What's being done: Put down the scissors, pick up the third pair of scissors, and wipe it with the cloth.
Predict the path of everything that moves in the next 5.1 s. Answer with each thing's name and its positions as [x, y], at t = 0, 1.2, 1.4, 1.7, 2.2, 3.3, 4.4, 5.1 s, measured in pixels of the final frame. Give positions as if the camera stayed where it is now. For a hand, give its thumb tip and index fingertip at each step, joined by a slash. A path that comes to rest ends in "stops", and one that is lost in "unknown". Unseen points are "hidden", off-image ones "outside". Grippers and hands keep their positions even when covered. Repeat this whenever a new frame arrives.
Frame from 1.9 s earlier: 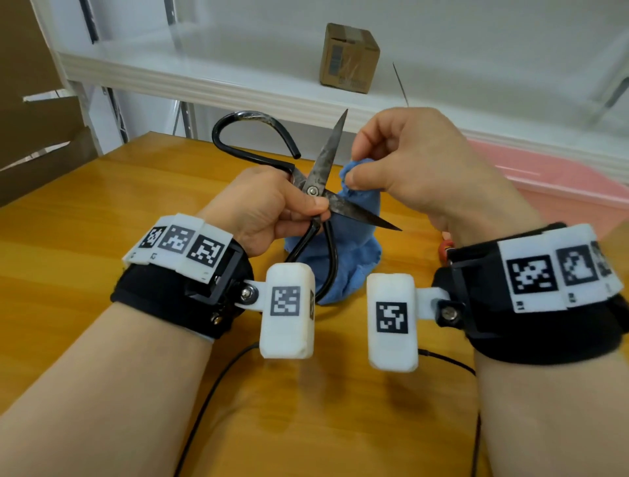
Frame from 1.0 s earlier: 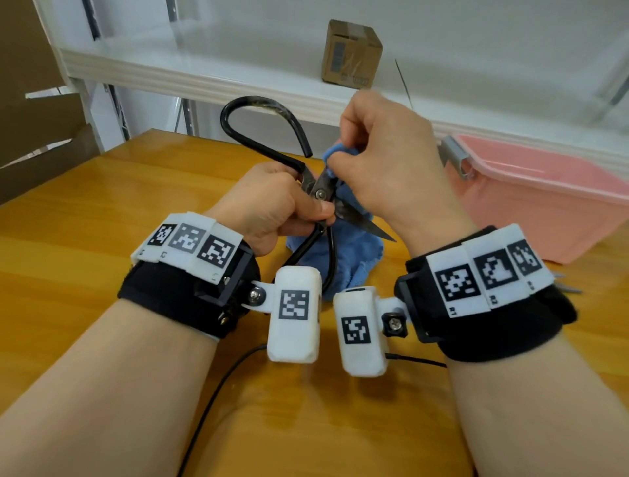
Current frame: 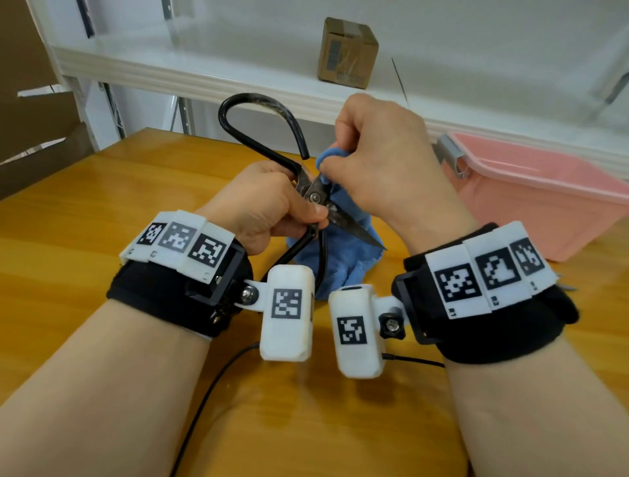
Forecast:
black-handled metal scissors: [314, 197] [310, 182] [308, 184] [306, 184] [309, 189] [315, 192] [324, 199] [322, 201]
blue cloth: [346, 246] [353, 223] [356, 227] [350, 235] [351, 242] [353, 244] [361, 248] [361, 244]
left hand: [320, 216]/[325, 193] [322, 199]/[323, 178] [320, 198]/[322, 181] [318, 197]/[322, 184] [322, 202]/[328, 186] [326, 206]/[329, 185] [334, 218]/[336, 200] [330, 217]/[330, 196]
right hand: [334, 151]/[345, 143] [364, 115]/[387, 100] [389, 123]/[393, 101] [347, 139]/[338, 134] [337, 163]/[335, 137] [332, 169]/[353, 148] [329, 158]/[345, 153] [360, 143]/[369, 149]

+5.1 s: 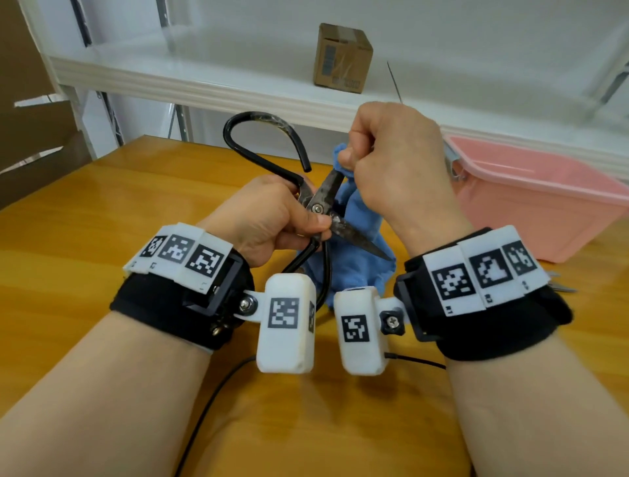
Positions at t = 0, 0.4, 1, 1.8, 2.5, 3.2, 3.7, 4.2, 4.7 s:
black-handled metal scissors: [317, 208] [296, 188] [308, 200] [319, 209] [323, 210] [310, 200] [341, 186] [337, 187] [344, 191]
blue cloth: [358, 251] [354, 234] [351, 249] [356, 249] [358, 240] [357, 225] [357, 231] [359, 237] [379, 226]
left hand: [326, 224]/[326, 204] [312, 176]/[308, 185] [324, 196]/[322, 199] [336, 206]/[323, 202] [339, 210]/[326, 207] [328, 198]/[317, 192] [356, 186]/[346, 183] [351, 187]/[336, 178] [359, 198]/[341, 186]
right hand: [355, 150]/[363, 157] [368, 132]/[377, 115] [325, 160]/[327, 154] [350, 153]/[351, 153] [360, 150]/[359, 153] [375, 142]/[380, 134] [367, 141]/[371, 135] [368, 147]/[367, 144] [406, 134]/[400, 130]

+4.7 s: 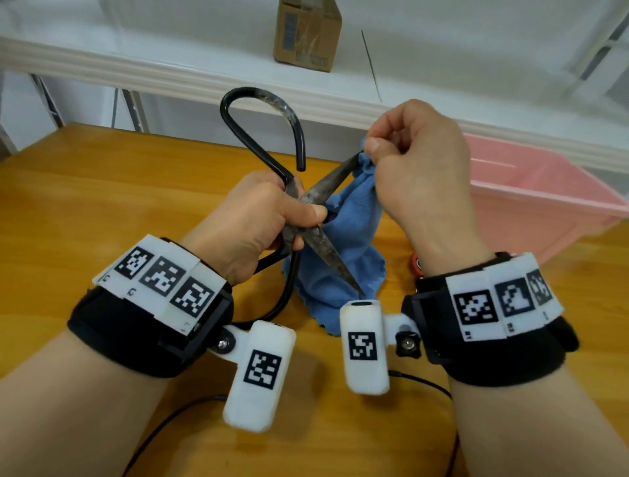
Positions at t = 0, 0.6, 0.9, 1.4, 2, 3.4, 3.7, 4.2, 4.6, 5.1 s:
black-handled metal scissors: [303, 211] [282, 200] [282, 197] [288, 200] [303, 217] [305, 222] [292, 215] [300, 221] [275, 185] [278, 166]
blue cloth: [346, 246] [346, 243] [333, 254] [333, 263] [350, 248] [355, 239] [353, 224] [350, 233] [350, 235] [344, 248]
left hand: [321, 216]/[298, 207] [303, 199]/[288, 196] [305, 195]/[298, 194] [312, 221]/[306, 210] [321, 238]/[306, 217] [325, 241]/[310, 218] [315, 228]/[302, 211] [321, 238]/[308, 215] [302, 194]/[288, 186] [294, 151]/[298, 159]
right hand: [376, 137]/[369, 133] [373, 153]/[363, 132] [345, 165]/[314, 161] [305, 187]/[295, 181] [353, 171]/[340, 162] [379, 154]/[377, 148] [395, 142]/[410, 130] [359, 157]/[373, 148] [390, 158]/[394, 137] [318, 196]/[313, 145]

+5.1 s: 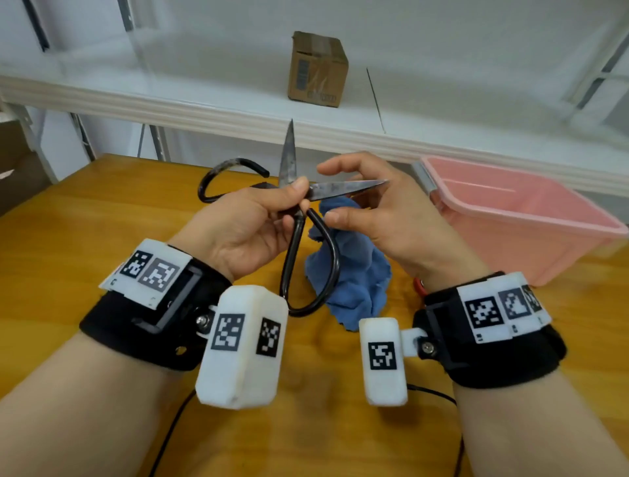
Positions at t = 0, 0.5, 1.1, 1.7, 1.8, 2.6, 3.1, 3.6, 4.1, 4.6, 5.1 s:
black-handled metal scissors: [293, 193] [313, 209] [299, 190] [305, 166] [307, 166] [268, 160] [271, 170] [269, 181] [290, 197] [303, 197] [310, 199]
blue cloth: [352, 266] [350, 274] [353, 267] [345, 286] [347, 287] [330, 281] [349, 261] [354, 258] [353, 270] [355, 282] [353, 280]
left hand: [307, 180]/[311, 187] [327, 203]/[335, 205] [300, 181]/[306, 183] [284, 172]/[292, 191] [290, 168]/[279, 170] [263, 157]/[276, 159] [269, 163]/[282, 162] [275, 177]/[278, 177] [297, 195]/[299, 190] [311, 213]/[316, 199] [317, 215]/[322, 197]
right hand: [328, 218]/[323, 174] [327, 216]/[324, 192] [332, 219]/[334, 189] [342, 179]/[337, 202] [344, 176]/[339, 200] [339, 172]/[345, 168] [345, 192]/[340, 183] [368, 197]/[358, 172] [324, 193]/[316, 164] [320, 195]/[310, 188] [341, 189]/[337, 182]

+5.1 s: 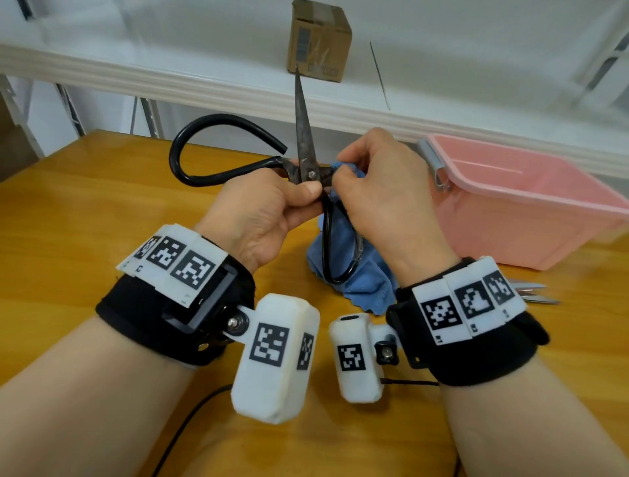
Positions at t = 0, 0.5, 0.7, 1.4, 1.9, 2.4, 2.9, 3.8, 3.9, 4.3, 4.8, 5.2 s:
black-handled metal scissors: [312, 175] [309, 180] [311, 182] [300, 176] [308, 182] [312, 186] [305, 182] [286, 168] [287, 171] [302, 182] stops
blue cloth: [356, 261] [355, 267] [356, 267] [352, 274] [350, 267] [354, 266] [351, 272] [351, 236] [350, 238] [348, 268] [355, 264] [356, 266]
left hand: [319, 192]/[324, 172] [316, 197]/[322, 180] [318, 199]/[323, 179] [309, 190]/[317, 174] [315, 196]/[324, 177] [319, 200]/[326, 181] [313, 194]/[320, 176] [293, 177]/[290, 167] [296, 179]/[298, 167] [314, 196]/[320, 181] [316, 200]/[319, 184] [317, 201]/[321, 183]
right hand: [344, 164]/[340, 156] [327, 169]/[321, 166] [339, 168]/[331, 166] [323, 169]/[310, 165] [336, 177]/[335, 167] [353, 172]/[351, 167] [337, 182]/[336, 177] [360, 145]/[363, 133] [344, 150]/[346, 141] [330, 173]/[318, 170] [343, 170]/[335, 171] [345, 167]/[337, 166]

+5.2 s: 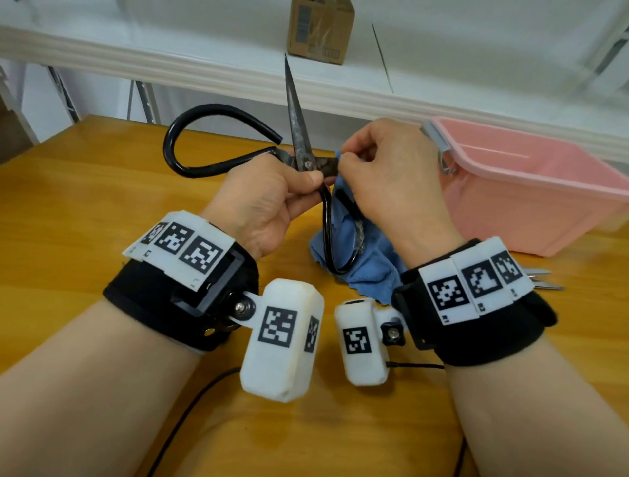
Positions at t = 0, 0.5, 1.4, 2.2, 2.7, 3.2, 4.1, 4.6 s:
black-handled metal scissors: [309, 165] [282, 152] [301, 159] [301, 164] [283, 149] [279, 154] [299, 164] [304, 167]
blue cloth: [359, 251] [358, 216] [351, 243] [350, 244] [357, 210] [357, 217] [352, 246] [358, 238]
left hand: [320, 184]/[324, 165] [297, 167]/[299, 151] [313, 176]/[320, 147] [314, 181]/[319, 151] [299, 160]/[301, 135] [293, 157]/[299, 137] [299, 137]/[334, 146] [314, 158]/[334, 152]
right hand: [349, 149]/[340, 148] [368, 122]/[367, 114] [343, 154]/[338, 143] [335, 156]/[337, 149] [365, 122]/[382, 109] [353, 129]/[361, 119] [327, 156]/[325, 150] [345, 155]/[348, 149]

